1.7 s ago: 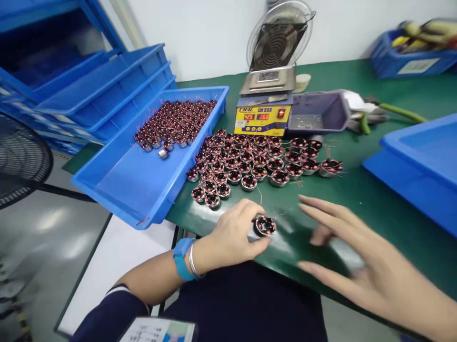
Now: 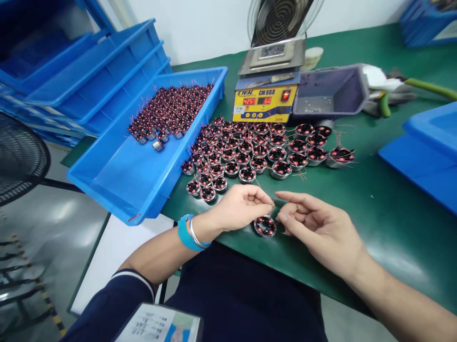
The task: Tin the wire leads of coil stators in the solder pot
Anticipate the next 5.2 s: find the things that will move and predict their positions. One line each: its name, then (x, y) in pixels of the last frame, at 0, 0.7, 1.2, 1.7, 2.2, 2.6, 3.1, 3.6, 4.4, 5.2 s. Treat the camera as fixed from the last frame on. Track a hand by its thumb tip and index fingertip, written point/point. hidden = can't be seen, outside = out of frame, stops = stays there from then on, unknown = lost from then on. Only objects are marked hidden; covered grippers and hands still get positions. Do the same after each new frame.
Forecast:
copper-wound coil stator: (265, 226) (268, 231) (269, 233) (269, 234) (270, 233) (268, 233) (272, 233) stops
left hand: (276, 209)/(272, 206) (275, 215)/(273, 210) (277, 215)/(274, 200) (286, 221)/(280, 199) (283, 213)/(280, 214) (287, 218)/(284, 219) (293, 217)/(285, 219) (289, 216)/(286, 219) (291, 215)/(288, 216) (292, 217)/(288, 217)
right hand: (275, 211)/(273, 196) (283, 214)/(278, 207) (284, 212)/(277, 215) (303, 210)/(292, 204) (290, 212)/(289, 216) (287, 209)/(286, 202) (292, 209)/(292, 206) (300, 212)/(290, 209) (302, 220)/(291, 221) (302, 224)/(292, 221)

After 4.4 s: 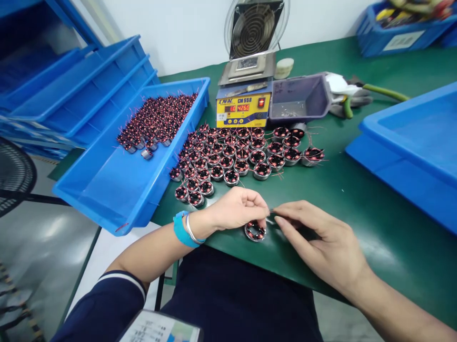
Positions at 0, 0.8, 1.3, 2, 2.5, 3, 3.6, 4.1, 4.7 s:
copper-wound coil stator: (255, 230) (255, 231) (255, 236) (254, 238) (254, 241) (254, 241) (257, 242) (268, 231) (272, 226)
left hand: (271, 214)/(267, 214) (271, 215)/(267, 216) (273, 225)/(268, 222) (272, 226)/(267, 224) (274, 228)/(269, 227) (275, 230)/(269, 226) (275, 229)/(269, 225) (285, 212)/(267, 209) (241, 224)/(233, 212)
right hand: (278, 217)/(270, 219) (279, 221)/(270, 219) (270, 218)/(272, 230) (278, 229)/(271, 223) (271, 220)/(278, 243) (274, 223)/(277, 242) (289, 204)/(293, 222) (256, 231)/(264, 222) (256, 227)/(264, 216)

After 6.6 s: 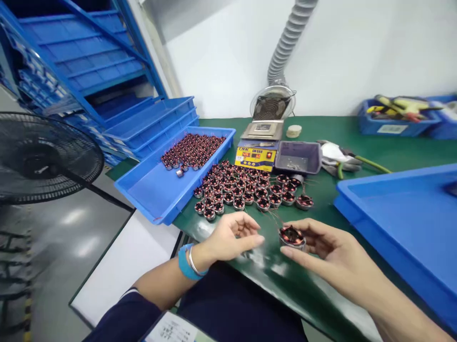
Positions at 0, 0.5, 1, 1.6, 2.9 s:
copper-wound coil stator: (292, 237) (289, 109) (252, 125) (244, 196) (254, 204)
left hand: (267, 241)/(256, 231) (234, 240)/(232, 236) unknown
right hand: (276, 245)/(279, 229) (277, 105)/(283, 120) (243, 121)/(249, 129) (243, 209)/(242, 189) (248, 215)/(246, 196)

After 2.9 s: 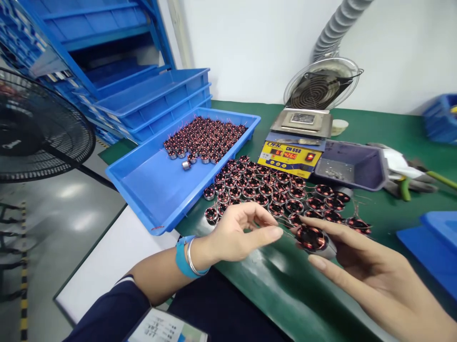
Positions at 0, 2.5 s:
copper-wound coil stator: (315, 240) (386, 82)
left hand: (286, 225)/(272, 226) (253, 270)/(249, 267)
right hand: (303, 255)/(296, 222) (381, 80)/(385, 77)

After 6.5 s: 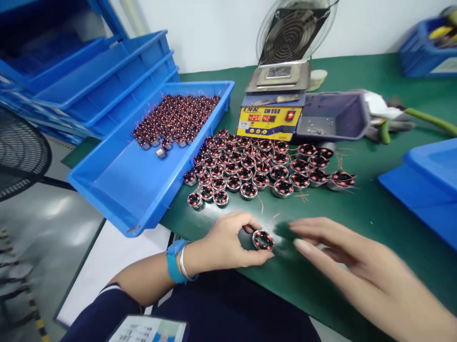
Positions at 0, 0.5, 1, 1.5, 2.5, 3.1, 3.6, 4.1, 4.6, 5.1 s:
copper-wound coil stator: (263, 240) (264, 242) (266, 241) (262, 244) (264, 247) (265, 250) (265, 252) (266, 250) (268, 249) (269, 248)
left hand: (270, 254)/(259, 236) (278, 259)/(258, 234) (280, 259)/(271, 228) (279, 226)/(266, 224) (291, 233)/(270, 228) (278, 238)/(273, 230) (286, 244)/(275, 234) (285, 237)/(277, 228) (280, 228)/(277, 227) (289, 232)/(282, 230)

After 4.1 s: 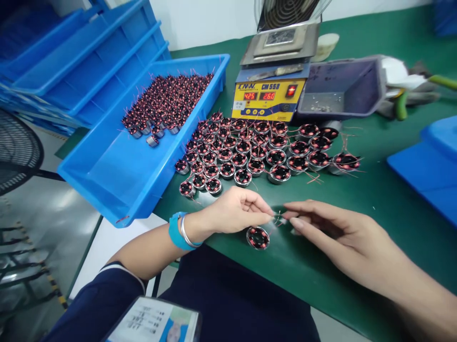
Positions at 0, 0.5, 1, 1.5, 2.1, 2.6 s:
left hand: (278, 224)/(271, 215) (274, 215)/(270, 215) (283, 219)/(276, 217) (292, 217)/(275, 214) (277, 218)/(274, 216) (274, 221)/(274, 219)
right hand: (290, 218)/(282, 214) (287, 212)/(280, 221) (289, 212)/(278, 219) (290, 215)/(275, 215) (287, 220)/(278, 221) (279, 211)/(280, 231)

